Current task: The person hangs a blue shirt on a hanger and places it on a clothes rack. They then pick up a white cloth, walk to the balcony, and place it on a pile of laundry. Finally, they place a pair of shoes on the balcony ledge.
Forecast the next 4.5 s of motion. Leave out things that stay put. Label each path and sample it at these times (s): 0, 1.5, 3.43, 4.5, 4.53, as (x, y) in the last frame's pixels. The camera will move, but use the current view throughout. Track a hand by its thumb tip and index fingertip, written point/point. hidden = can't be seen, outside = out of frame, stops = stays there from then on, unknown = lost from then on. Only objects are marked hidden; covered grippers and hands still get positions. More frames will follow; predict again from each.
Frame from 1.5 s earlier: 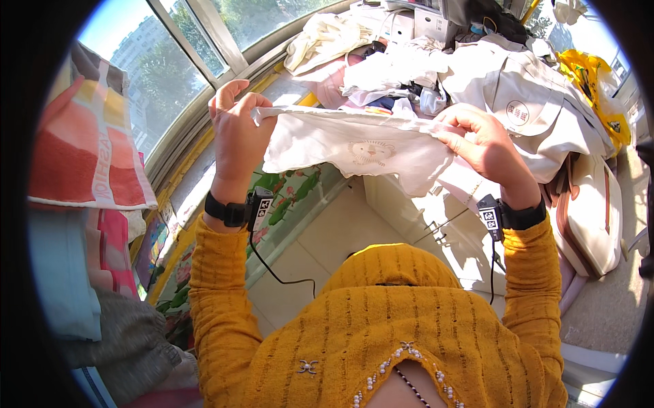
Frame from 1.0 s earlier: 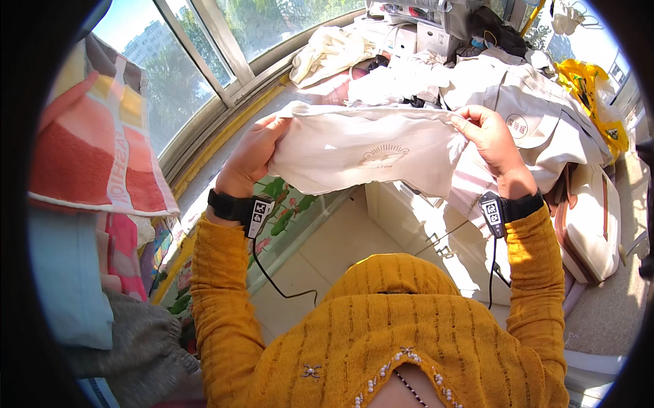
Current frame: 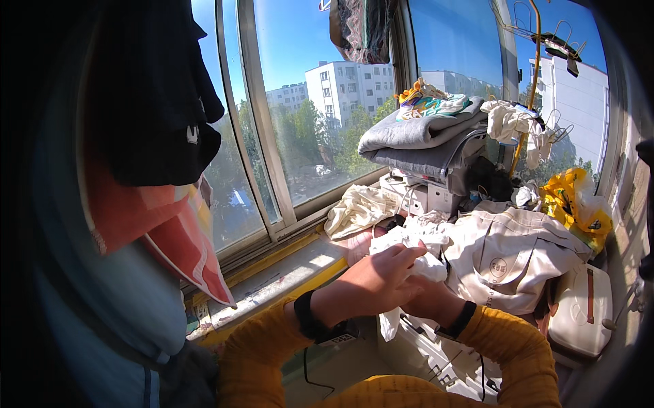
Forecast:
small white printed garment: (411, 255) (324, 279) (311, 316) (400, 207) (404, 208)
red wire hanger: hidden outside outside (384, 150) (385, 155)
left hand: (415, 290)/(422, 251) (325, 286)/(330, 277) (299, 319)/(305, 317) (417, 222)/(414, 208) (417, 226)/(410, 214)
right hand: (392, 290)/(378, 277) outside outside (445, 224)/(437, 226) (443, 227)/(435, 228)

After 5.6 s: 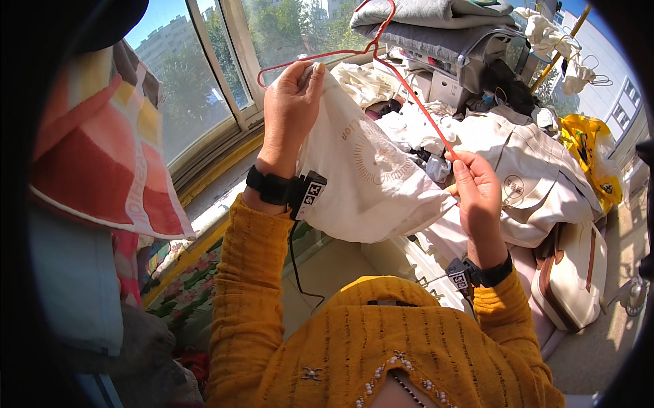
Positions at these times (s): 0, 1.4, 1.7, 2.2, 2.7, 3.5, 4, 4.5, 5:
small white printed garment: (363, 178) hidden hidden outside stops
white, teal and orange sneaker: outside outside outside outside outside outside outside outside (472, 188)
white, teal and orange sneaker: outside outside outside outside outside outside outside outside (450, 236)
left hand: (323, 76)/(314, 73) (303, 248)/(303, 245) (301, 250)/(301, 246) (320, 255)/(321, 252) (369, 244)/(371, 242) outside outside outside (418, 199)/(426, 183)

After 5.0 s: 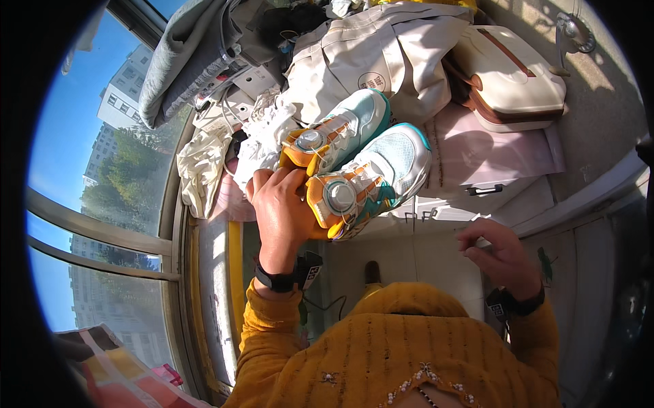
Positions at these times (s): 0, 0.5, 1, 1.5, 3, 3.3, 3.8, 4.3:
white, teal and orange sneaker: (335, 133) (352, 139) (356, 139) (358, 149) (365, 147) (359, 145) (104, 151) (143, 26)
white, teal and orange sneaker: (370, 182) (404, 163) (409, 162) (416, 164) (414, 162) (410, 167) (417, 172) (427, 182)
left hand: (313, 190)/(303, 173) (358, 194)/(344, 179) (348, 200)/(340, 194) (344, 172)/(358, 147) (379, 214)/(365, 187) (367, 194)/(355, 188) (128, 166)/(127, 174) (142, 27)/(139, 32)
right hand: (468, 250)/(462, 238) (386, 215)/(378, 196) (397, 214)/(398, 215) (409, 224)/(406, 219) (407, 221)/(411, 223) (410, 222)/(413, 224) (421, 224)/(420, 223) (412, 230)/(408, 219)

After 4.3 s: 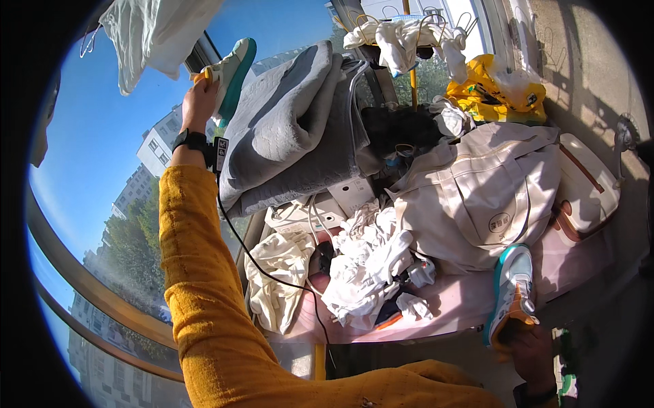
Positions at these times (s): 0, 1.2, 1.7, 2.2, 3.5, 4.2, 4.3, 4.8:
white, teal and orange sneaker: (227, 82) (230, 100) (233, 95) (226, 113) stops
white, teal and orange sneaker: (511, 298) (513, 299) (514, 300) (515, 297) (395, 197) (254, 81) (274, 70) (281, 74)
left hand: (218, 82)/(212, 88) (216, 109)/(213, 109) (215, 106)/(213, 104) (218, 108)/(205, 93) (352, 298)/(347, 276) (230, 99)/(229, 88) (247, 90)/(246, 80) (249, 80)/(249, 61)
right hand: (514, 347)/(511, 339) (510, 345)/(508, 339) (512, 346)/(511, 339) (513, 345)/(511, 338) (520, 331)/(515, 308) (525, 314)/(529, 299) (526, 318)/(531, 302) (534, 329)/(539, 313)

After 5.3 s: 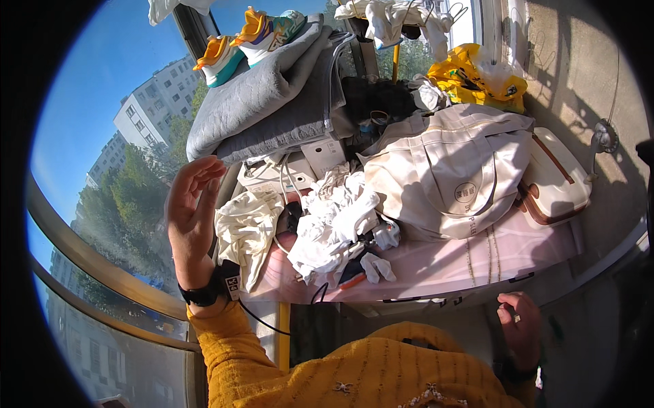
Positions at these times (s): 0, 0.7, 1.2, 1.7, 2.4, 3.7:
crumpled cream cloth: (247, 235) (247, 235) (247, 235) (251, 217) (251, 216) (512, 296)
left hand: (215, 179)/(213, 158) (329, 290)/(333, 296) (311, 279)/(292, 259) (254, 239)/(232, 223) (250, 236)/(241, 230) (468, 315)/(495, 306)
right hand: (503, 311)/(504, 299) (514, 337)/(513, 329) (512, 345)/(513, 337) (515, 340)/(515, 334) (503, 327)/(502, 320) (541, 343)/(565, 318)

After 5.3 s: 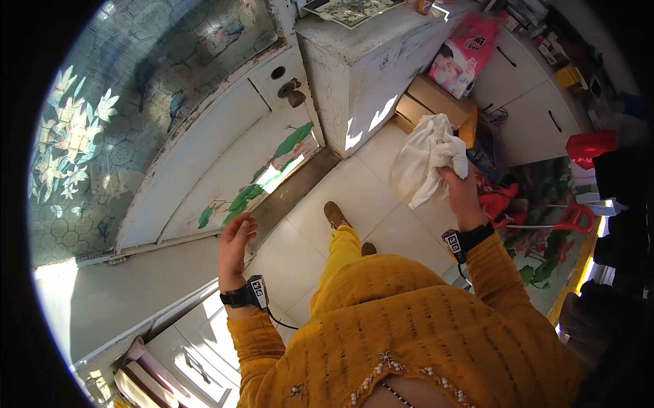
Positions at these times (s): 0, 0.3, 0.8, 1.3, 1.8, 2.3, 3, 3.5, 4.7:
crumpled cream cloth: (427, 158) (439, 122) (452, 110) (454, 114) (376, 123) (247, 137) (168, 75) (155, 43) (144, 11)
white door with floral glass panel: (184, 143) (184, 143) (173, 140) (170, 186) (225, 343) (215, 330) (144, 275) hidden hidden
left hand: (245, 221)/(250, 214) (274, 125)/(275, 131) (290, 107)/(286, 118) (327, 168)/(323, 178) (381, 314)/(374, 323) (364, 337)/(357, 348) (170, 175)/(171, 176) (143, 129)/(145, 132) (122, 57)/(123, 58)
right hand: (440, 165)/(443, 146) (449, 130)/(456, 111) (461, 119)/(465, 99) (466, 116)/(455, 95) (394, 120)/(366, 104) (253, 124)/(241, 117) (171, 66)/(174, 62) (158, 37)/(159, 34) (147, 7)/(148, 5)

